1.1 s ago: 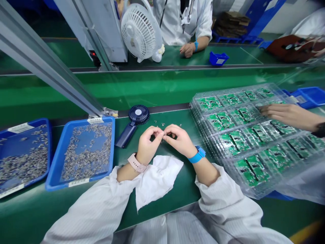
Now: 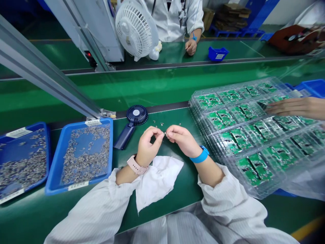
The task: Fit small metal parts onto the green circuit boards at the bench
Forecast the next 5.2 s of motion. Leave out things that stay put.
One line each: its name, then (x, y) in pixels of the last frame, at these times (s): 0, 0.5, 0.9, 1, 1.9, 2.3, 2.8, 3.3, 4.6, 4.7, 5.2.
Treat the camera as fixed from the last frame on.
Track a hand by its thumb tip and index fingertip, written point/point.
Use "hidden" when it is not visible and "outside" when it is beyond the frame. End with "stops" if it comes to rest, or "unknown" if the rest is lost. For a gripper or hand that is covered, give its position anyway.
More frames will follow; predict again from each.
right hand: (167, 133)/(168, 136) (167, 135)/(168, 138) (168, 134)/(168, 138) (168, 133)/(168, 136) (167, 135)/(165, 136) (167, 136)/(163, 134) (169, 138)/(167, 139) (171, 139)/(170, 141) (169, 140)/(167, 140) (169, 140)/(166, 140) (165, 138)/(163, 140)

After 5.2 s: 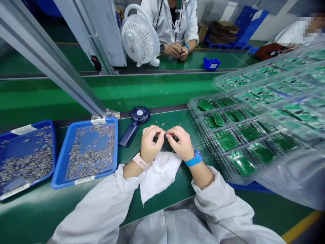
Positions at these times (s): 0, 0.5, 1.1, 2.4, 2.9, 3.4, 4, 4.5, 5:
cluster of small metal spring parts: (166, 134) (167, 134) (167, 133) hidden (161, 138) (161, 138) (159, 131) (161, 134) (163, 131)
white cloth: (158, 175) (158, 175) (158, 175) (158, 172) (160, 161) (157, 175) stops
left hand: (163, 133)/(164, 136) (164, 135)/(165, 139) (166, 133)/(167, 137) (174, 142)/(174, 141) (171, 166)/(172, 162) (126, 163)/(129, 158) (157, 132)/(159, 129) (158, 134)/(160, 136) (158, 134)/(160, 136)
right hand: (168, 135)/(166, 136) (171, 133)/(169, 135) (170, 133)/(169, 134) (184, 136)/(178, 135) (184, 138)/(180, 137) (171, 135)/(167, 133) (162, 130)/(160, 130) (160, 135)/(159, 130) (162, 135)/(161, 128)

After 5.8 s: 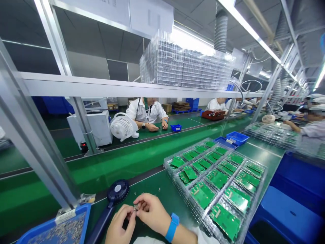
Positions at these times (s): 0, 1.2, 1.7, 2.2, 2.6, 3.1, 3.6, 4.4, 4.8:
right hand: (137, 215)/(132, 207) (140, 211)/(138, 211) (141, 206)/(139, 207) (139, 209)/(139, 211) (141, 208)/(137, 209) (139, 207)/(138, 208) (135, 214)/(136, 209) (138, 206)/(141, 204) (138, 206)/(139, 205)

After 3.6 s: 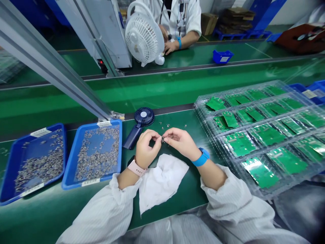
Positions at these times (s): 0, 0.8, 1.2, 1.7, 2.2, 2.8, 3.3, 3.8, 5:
right hand: (164, 141)/(164, 137) (167, 136)/(169, 135) (166, 136)/(167, 135) (167, 138)/(168, 136) (164, 140)/(163, 138) (166, 138)/(165, 135) (163, 139)/(163, 135) (168, 138)/(167, 131) (165, 139)/(164, 139)

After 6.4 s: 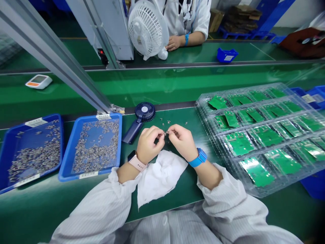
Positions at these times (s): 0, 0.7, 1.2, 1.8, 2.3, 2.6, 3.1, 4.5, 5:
right hand: (170, 133)/(168, 135) (170, 135)/(167, 137) (169, 138)/(169, 142) (171, 138)/(171, 141) (163, 139)/(164, 139) (170, 134)/(169, 137) (169, 136)/(168, 139) (171, 134)/(172, 141) (166, 135)/(167, 138)

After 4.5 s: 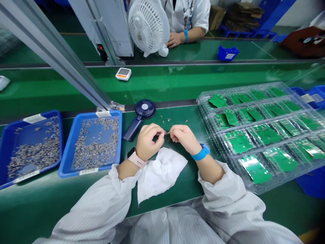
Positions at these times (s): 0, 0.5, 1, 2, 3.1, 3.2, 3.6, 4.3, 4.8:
right hand: (171, 131)/(173, 138) (166, 132)/(168, 136) (164, 133)/(167, 139) (167, 129)/(171, 140) (164, 135)/(164, 134) (164, 135)/(165, 134) (167, 132)/(167, 133) (166, 131)/(168, 130) (164, 134)/(166, 131)

